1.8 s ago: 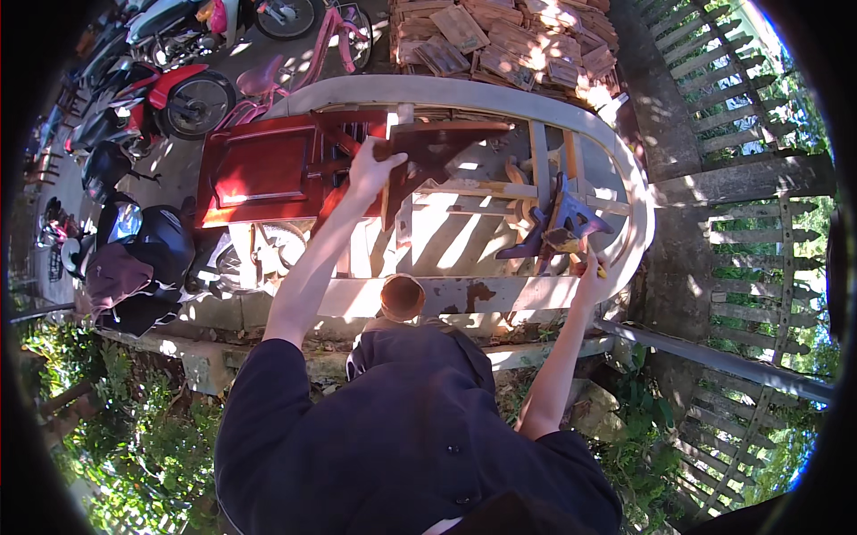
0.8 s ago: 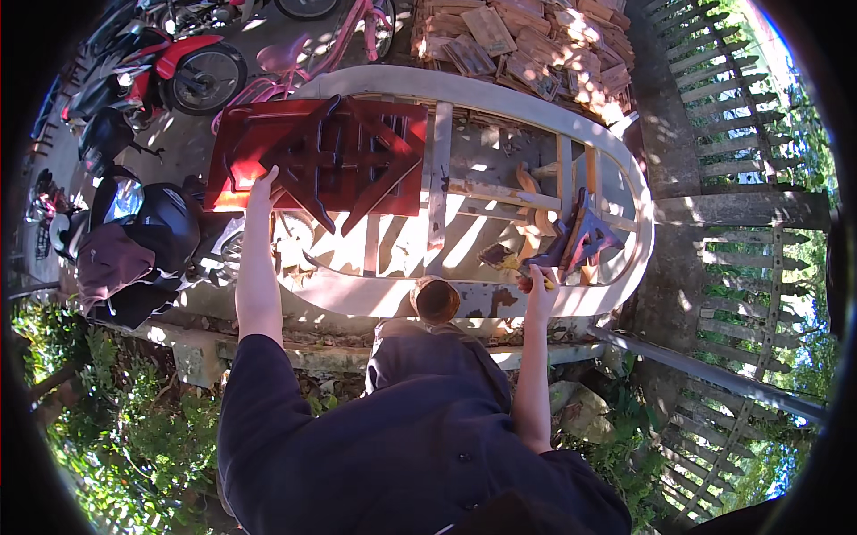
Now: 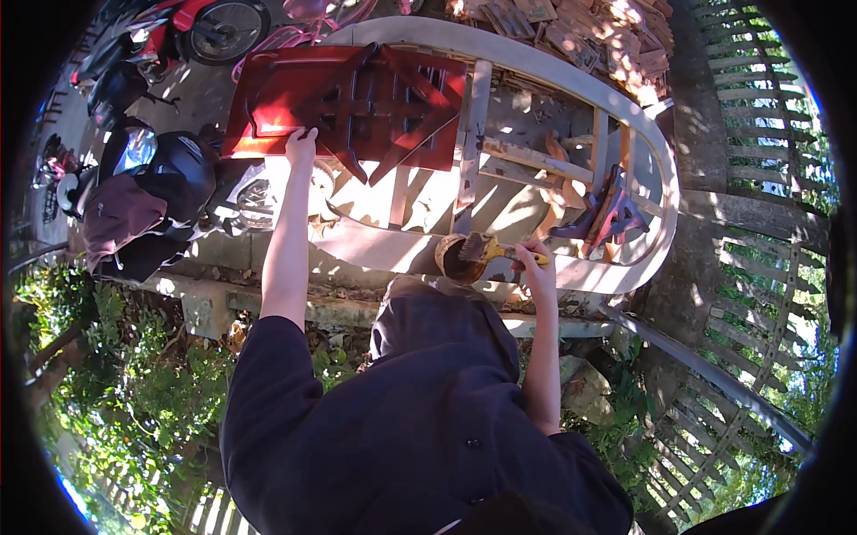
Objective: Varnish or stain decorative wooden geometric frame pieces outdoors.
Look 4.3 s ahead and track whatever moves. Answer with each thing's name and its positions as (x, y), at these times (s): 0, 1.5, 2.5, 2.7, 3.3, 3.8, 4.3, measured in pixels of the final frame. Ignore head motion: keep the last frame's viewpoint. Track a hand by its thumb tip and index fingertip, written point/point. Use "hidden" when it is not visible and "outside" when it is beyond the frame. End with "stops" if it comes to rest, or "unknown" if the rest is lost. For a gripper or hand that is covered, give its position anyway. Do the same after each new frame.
dark red triangular wooden bracket: (335, 115) (359, 107) (363, 102) (362, 102) (360, 99) (353, 102) (349, 102)
left hand: (325, 126)/(313, 129) (386, 77)/(376, 59) (387, 76)/(382, 56) (387, 75)/(383, 57) (388, 72)/(385, 54) (320, 114)/(312, 98) (321, 112)/(315, 103)
right hand: (526, 248)/(524, 252) (404, 185)/(414, 189) (392, 184)/(402, 184) (390, 184)/(401, 185) (380, 182)/(384, 186) (385, 187)/(378, 190) (384, 184)/(375, 189)

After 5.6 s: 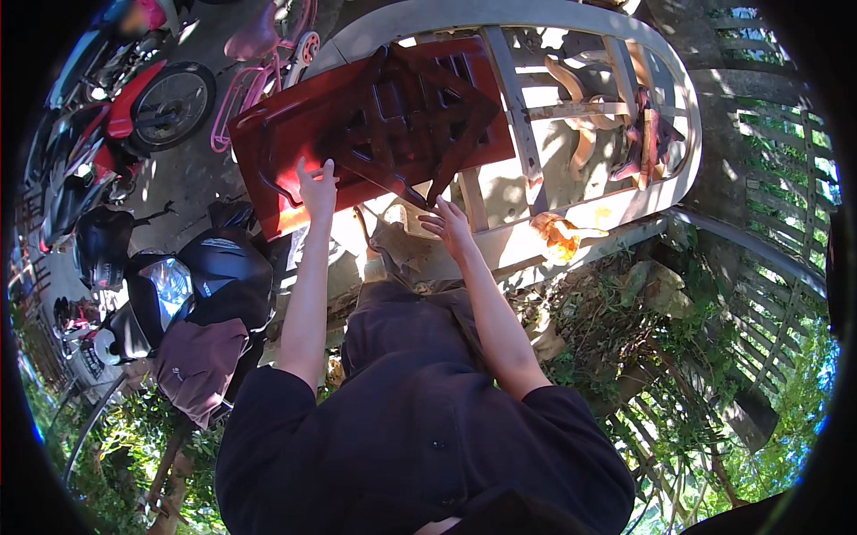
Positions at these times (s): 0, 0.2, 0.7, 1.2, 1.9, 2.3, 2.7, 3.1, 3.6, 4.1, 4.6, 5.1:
dark red triangular wooden bracket: (660, 139) (660, 139) (660, 139) (660, 139) (660, 139) (660, 139) (660, 139) (639, 135) (653, 140) (599, 134) (530, 142) (567, 160)
left hand: (330, 160)/(302, 158) (341, 179)/(307, 169) (425, 238)/(400, 204) (472, 257)/(477, 230) (445, 253)/(457, 208) (441, 259)/(430, 235) (493, 282)/(465, 269) (518, 290)/(491, 298) (542, 296)/(522, 307) (530, 294)/(512, 304) (492, 302)/(478, 307) (507, 245)/(498, 247)
right hand: (441, 196)/(434, 200) (447, 201)/(440, 203) (460, 213)/(459, 209) (551, 277)/(557, 264) (629, 295)/(630, 289) (646, 252)/(643, 247) (651, 183)/(643, 183) (609, 166)/(601, 169) (629, 173)/(623, 177) (596, 194)/(591, 196) (551, 203)/(551, 200) (559, 239)/(553, 213)

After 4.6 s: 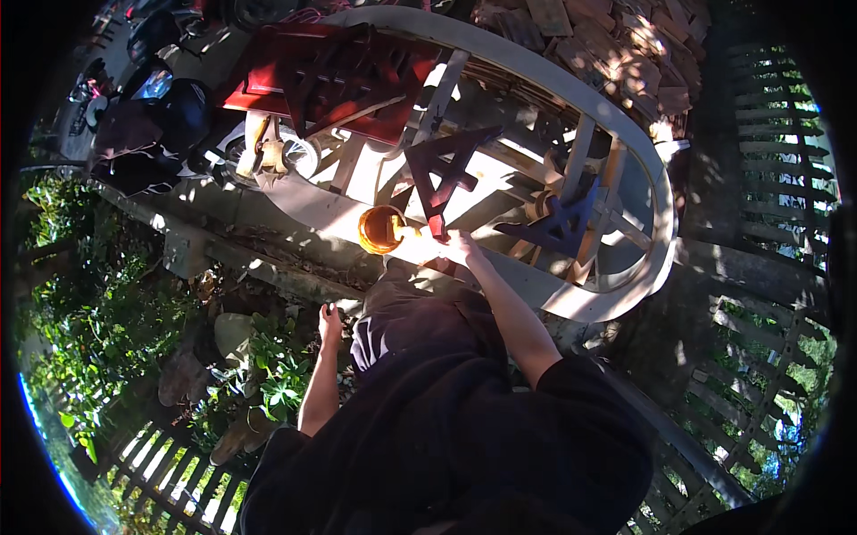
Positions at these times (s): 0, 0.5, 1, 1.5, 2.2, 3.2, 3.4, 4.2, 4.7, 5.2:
yellow-handled paintbrush: (404, 231) (401, 231) (389, 230) (408, 201) (508, 133) (441, 156) (436, 194) (430, 160) (483, 178) (492, 165)
orange varnish cup: (382, 229) (382, 229) (375, 232) (346, 217) (337, 216) stops
left hand: (336, 301)/(326, 302) (355, 229)/(352, 232) (358, 222)/(353, 222) (333, 210)/(330, 209) (318, 211)/(316, 209) (317, 210)/(314, 210) (316, 209)/(313, 207) (325, 220)/(314, 213) (320, 291)/(304, 288) (388, 383)/(392, 386)
right hand: (435, 236)/(442, 240) (396, 245)/(405, 217) (390, 230)/(394, 226) (423, 200)/(421, 199) (512, 129)/(512, 129) (453, 158)/(453, 161) (441, 202)/(443, 204) (443, 162)/(444, 163) (496, 174)/(495, 175) (500, 155)/(499, 154)

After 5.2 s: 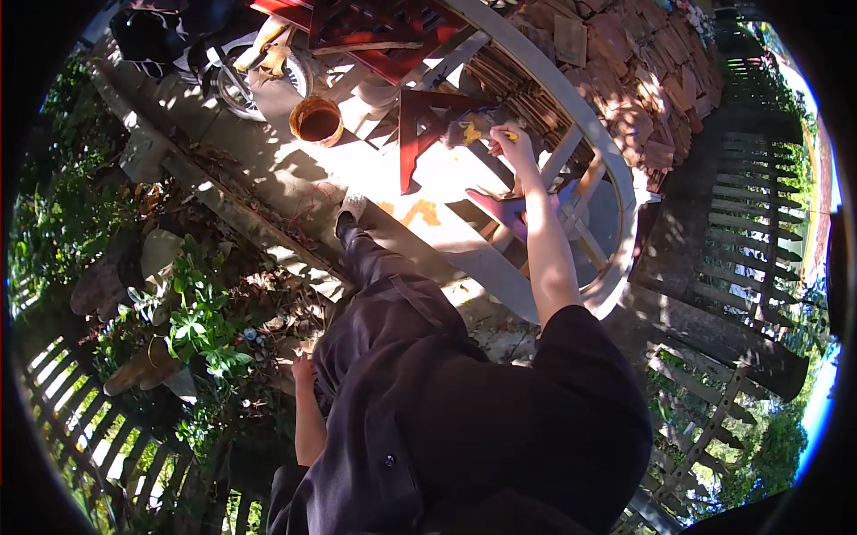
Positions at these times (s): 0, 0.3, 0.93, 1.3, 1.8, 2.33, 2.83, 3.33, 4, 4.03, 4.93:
dark red triangular wooden bracket: (428, 123) (428, 123) (428, 123) (428, 123) (428, 123) (428, 123) (425, 120) (420, 122) (438, 181) (438, 181) (428, 147)
yellow-handled paintbrush: (481, 132) (473, 114) (438, 124) (483, 140) (472, 145) (453, 175) (447, 138) (443, 138) (459, 153) (458, 154) (425, 118)
left hand: (303, 348)/(306, 354) (335, 380)/(336, 380) (357, 368)/(358, 368) (357, 344)/(357, 344) (336, 304)/(334, 302) (385, 206)/(373, 202) (402, 197)/(383, 190) (408, 190)/(389, 186) (415, 205)/(396, 205) (411, 203)/(393, 202) (384, 177)/(362, 183)
right hand: (489, 130)/(488, 130) (489, 111)/(487, 112) (458, 121)/(458, 123) (488, 143)/(491, 142) (481, 144)/(483, 141) (467, 169)/(469, 167) (438, 139)/(453, 151) (439, 147)/(448, 133) (456, 163)/(471, 151) (453, 162)/(468, 150) (420, 128)/(436, 119)

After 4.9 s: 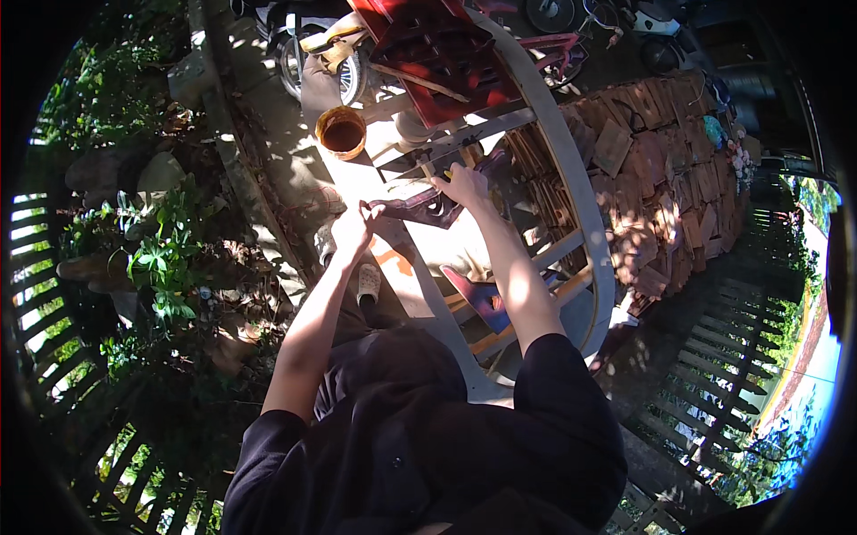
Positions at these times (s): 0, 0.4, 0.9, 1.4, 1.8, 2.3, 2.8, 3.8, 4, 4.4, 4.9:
dark red triangular wooden bracket: (434, 201) (442, 202) (454, 207) hidden hidden hidden hidden (438, 208) stops
yellow-handled paintbrush: (446, 173) (479, 183) (353, 142) (347, 135) (406, 153) (462, 193) (474, 194) (481, 179) (531, 161) (495, 212) (486, 201)
left hand: (384, 209)/(363, 205) (373, 196)/(357, 207) (374, 207)/(368, 214) unknown
right hand: (437, 180)/(456, 177) (488, 166)/(486, 177) (345, 143)/(351, 141) (337, 134)/(344, 135) (406, 151)/(409, 151) (466, 191)/(464, 192) (479, 189)/(477, 191) (490, 167)/(491, 168) (530, 153)/(533, 155) (498, 209)/(498, 214) (493, 204)/(490, 210)

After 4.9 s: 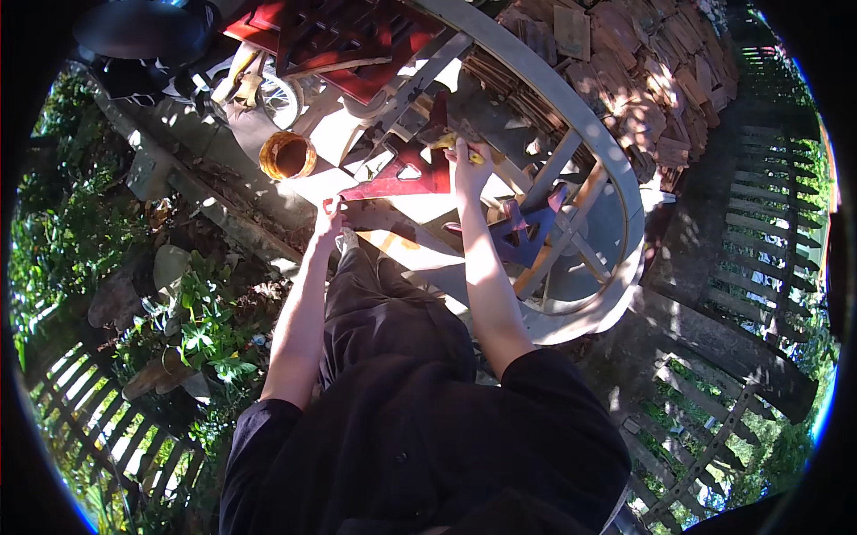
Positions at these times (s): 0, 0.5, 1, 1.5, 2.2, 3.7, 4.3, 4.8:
yellow-handled paintbrush: (453, 143) (455, 204) (343, 202) (340, 209) (411, 166) (341, 225) (373, 230) (422, 177)
left hand: (340, 193)/(336, 200) (336, 200)/(331, 201) (338, 201)/(343, 199) (394, 147)/(388, 144) (400, 142)/(381, 149) (394, 143)/(383, 143) (367, 202)/(359, 183) (385, 203)/(374, 191)
right hand: (460, 143)/(461, 150) (454, 207)/(458, 207) (333, 221)/(333, 202) (326, 223)/(332, 220) (380, 182)/(387, 175) (326, 252)/(328, 243) (370, 254)/(370, 244) (430, 182)/(432, 177)

